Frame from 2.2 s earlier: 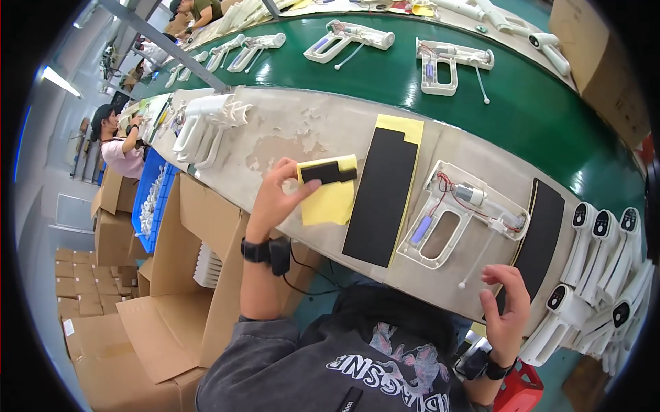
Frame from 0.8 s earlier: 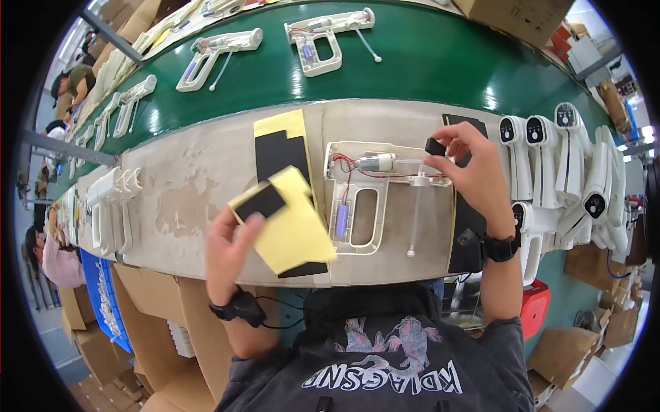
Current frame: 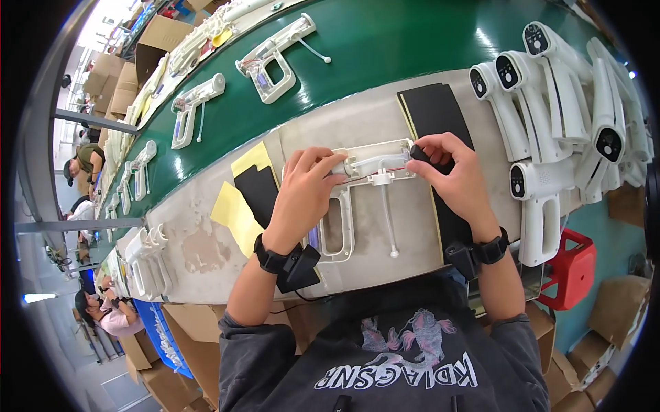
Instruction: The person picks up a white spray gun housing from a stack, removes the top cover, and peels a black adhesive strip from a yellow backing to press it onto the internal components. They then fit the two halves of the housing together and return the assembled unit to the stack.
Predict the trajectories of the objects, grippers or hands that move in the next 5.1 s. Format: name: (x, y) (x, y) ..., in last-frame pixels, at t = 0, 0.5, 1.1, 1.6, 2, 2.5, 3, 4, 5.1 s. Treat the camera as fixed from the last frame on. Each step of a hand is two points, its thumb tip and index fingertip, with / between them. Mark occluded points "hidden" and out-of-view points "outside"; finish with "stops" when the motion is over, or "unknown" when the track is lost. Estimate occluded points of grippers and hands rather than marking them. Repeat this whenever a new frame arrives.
small yellow backing sheet: (235, 216) (235, 216) (247, 227) (243, 218) (270, 264) (330, 283) (318, 309) (242, 252) (242, 252)
white spray gun housing with internal components: (356, 177) (358, 178) (340, 185) stops
black adhesive foam pad: (420, 153) (419, 152) (343, 168) (332, 173) stops
black adhesive foam pad: hidden hidden hidden hidden hidden hidden (329, 289) (312, 231) (312, 231)
left hand: (339, 178)/(342, 158) (340, 179)/(346, 162) (255, 215)/(231, 200) (248, 227)/(230, 220) (267, 255)/(256, 237) (341, 284)/(335, 250) (324, 299)/(323, 287) (232, 241)/(204, 234) (123, 262)/(108, 270)
right hand: (411, 165)/(419, 146) (411, 162)/(417, 144) (345, 181)/(340, 161) (343, 189)/(333, 167) (336, 234)/(309, 209) (353, 265)/(324, 239) (347, 288)/(327, 273) (345, 215)/(312, 215) (379, 244)/(358, 237)

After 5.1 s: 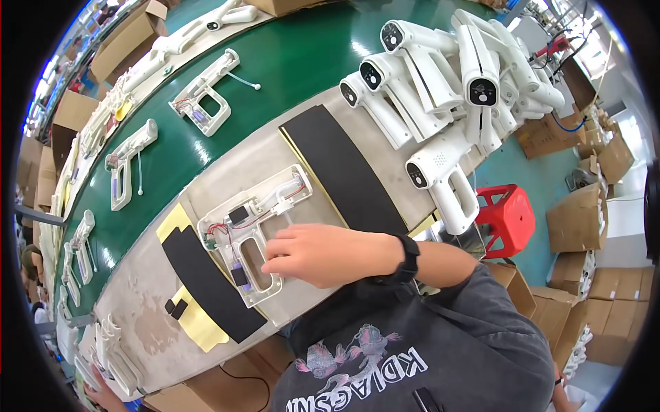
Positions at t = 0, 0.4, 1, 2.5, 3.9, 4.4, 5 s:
white spray gun housing with internal components: (251, 225) (251, 225) (251, 225) (253, 233) (423, 225) (429, 182) (439, 167)
white spray gun cover: hidden hidden (249, 240) (243, 224) (429, 215) (434, 174) (442, 160)
assembled white spray gun: (478, 74) (478, 74) (478, 74) (478, 74) (478, 74) (469, 72) (462, 60)
left hand: (93, 367)/(84, 379) (158, 338)/(143, 327) (246, 281)/(194, 246) (232, 243)/(215, 204) (420, 214)/(396, 194) (413, 166)/(402, 166) (428, 151)/(416, 152)
right hand: (298, 268)/(276, 268) (481, 216)/(479, 215) (471, 216)/(471, 215) (297, 212)/(257, 175) (484, 176)/(464, 173) (459, 122)/(465, 97) (465, 108)/(468, 80)

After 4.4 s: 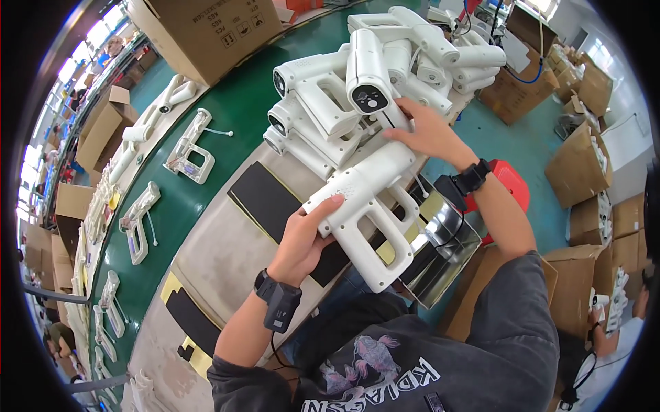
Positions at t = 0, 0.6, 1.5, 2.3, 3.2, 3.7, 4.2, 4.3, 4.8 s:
white spray gun housing with internal components: (366, 204) (374, 186) (389, 175) (385, 163) (372, 160) stops
white spray gun cover: (366, 196) (372, 179) (386, 168) (383, 156) (371, 152) stops
white spray gun housing with internal components: (189, 149) (189, 149) (189, 149) (189, 149) (189, 149) (189, 149) (210, 122) (208, 124) (164, 196)
assembled white spray gun: (371, 80) (356, 74) hidden (349, 71) stops
left hand: (338, 197)/(339, 196) (351, 177)/(350, 178) (346, 164)/(334, 167) (343, 155)/(343, 141) (333, 154)/(329, 145) (205, 147)/(177, 149) (233, 130)/(189, 139) (227, 132)/(185, 142) (185, 224)/(146, 219)
right hand: (388, 131)/(391, 102) (383, 117)/(384, 85) unknown

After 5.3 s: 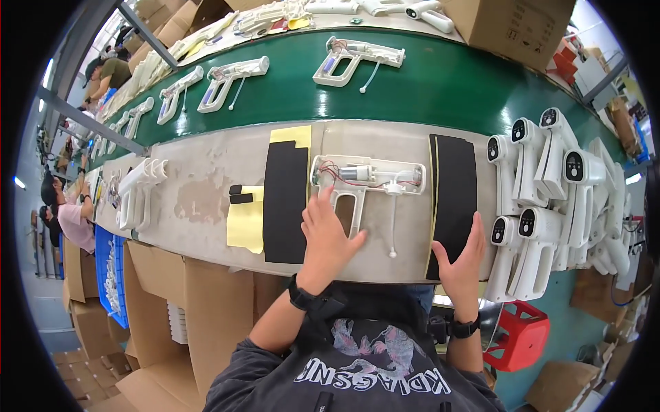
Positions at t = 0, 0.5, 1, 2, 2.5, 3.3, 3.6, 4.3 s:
small yellow backing sheet: (245, 218) (245, 218) (237, 221) (303, 284) (305, 261) (325, 262) (273, 262) (244, 204)
black adhesive foam pad: (236, 190) (236, 190) (234, 199) (374, 162) (358, 173) stops
black adhesive foam pad: (246, 198) (246, 198) (241, 205) (302, 269) (305, 240) (332, 252) (341, 204) (329, 218)
left hand: (360, 232)/(327, 186) (252, 209)/(224, 197) (247, 209)/(239, 206) (296, 268)/(301, 252) (296, 246)/(302, 230) (324, 257)/(332, 250) (249, 247)/(254, 233) (297, 215)/(263, 188)
right hand: (437, 243)/(478, 213) (425, 219)/(450, 181) (240, 201)/(233, 186) (380, 168)/(375, 155) (366, 180)/(362, 163) (345, 271)/(333, 245) (365, 220)/(341, 202) (359, 232)/(325, 218)

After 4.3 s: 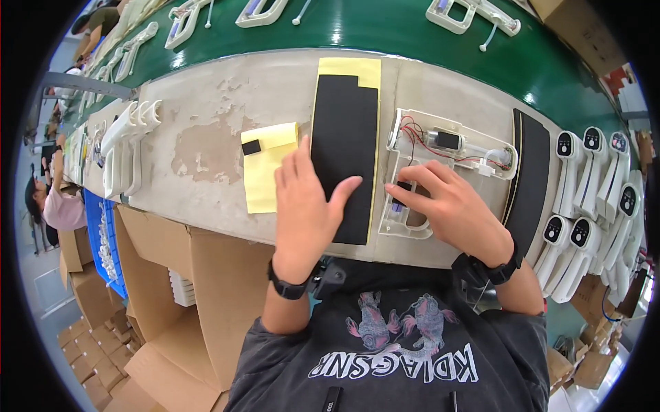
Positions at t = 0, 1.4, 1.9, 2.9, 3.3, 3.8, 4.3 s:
white spray gun housing with internal components: (438, 154) (438, 154) (438, 154) (443, 162) (438, 154) (439, 95) (448, 97)
white spray gun cover: hidden (109, 122) (467, 123) (448, 151) (444, 145) (444, 85) (453, 85)
white spray gun housing with internal components: (469, 14) (469, 14) (469, 14) (469, 14) (469, 14) (469, 14) (510, 24)
left hand: (351, 178)/(305, 138) (110, 162)/(86, 168) (428, 203)/(386, 155) (422, 146)/(428, 108) (415, 149)/(425, 108) (425, 80)/(425, 51) (434, 135)/(393, 92)
right hand: (429, 209)/(393, 188) (450, 240)/(435, 229) (512, 180)/(535, 131) (497, 167)/(497, 131) (494, 159)/(491, 131) (494, 88)/(495, 75) (483, 49)/(487, 40)

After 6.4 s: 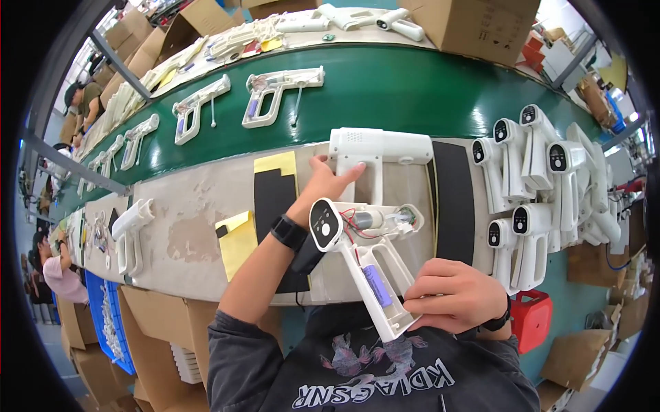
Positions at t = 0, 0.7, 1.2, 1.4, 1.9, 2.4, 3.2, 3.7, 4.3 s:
white spray gun housing with internal components: (371, 158) (362, 151) (355, 148) (355, 150) (352, 144) (365, 151) (409, 220) (400, 223) (399, 223)
white spray gun cover: (371, 148) (365, 144) (358, 141) (359, 144) (357, 137) (370, 147) (413, 217) (405, 219) (405, 217)
white spray gun housing with internal components: (369, 252) (357, 268) (332, 234) (359, 219) (362, 211) (407, 229) stops
left hand: (361, 163)/(327, 155) (344, 159)/(346, 151) (330, 144)/(339, 148) (332, 122)/(348, 138) (333, 120)/(343, 125) (312, 133)/(326, 147) (350, 177)/(352, 181) (351, 193)/(349, 190) (340, 180)/(347, 184)
right hand: (415, 325)/(409, 307) (369, 334)/(368, 324) (347, 305)/(342, 297) (347, 306)/(347, 299) (342, 304)/(344, 298) (460, 199)/(461, 178) (450, 249)/(441, 235) (448, 251)/(438, 235) (471, 248)/(455, 241)

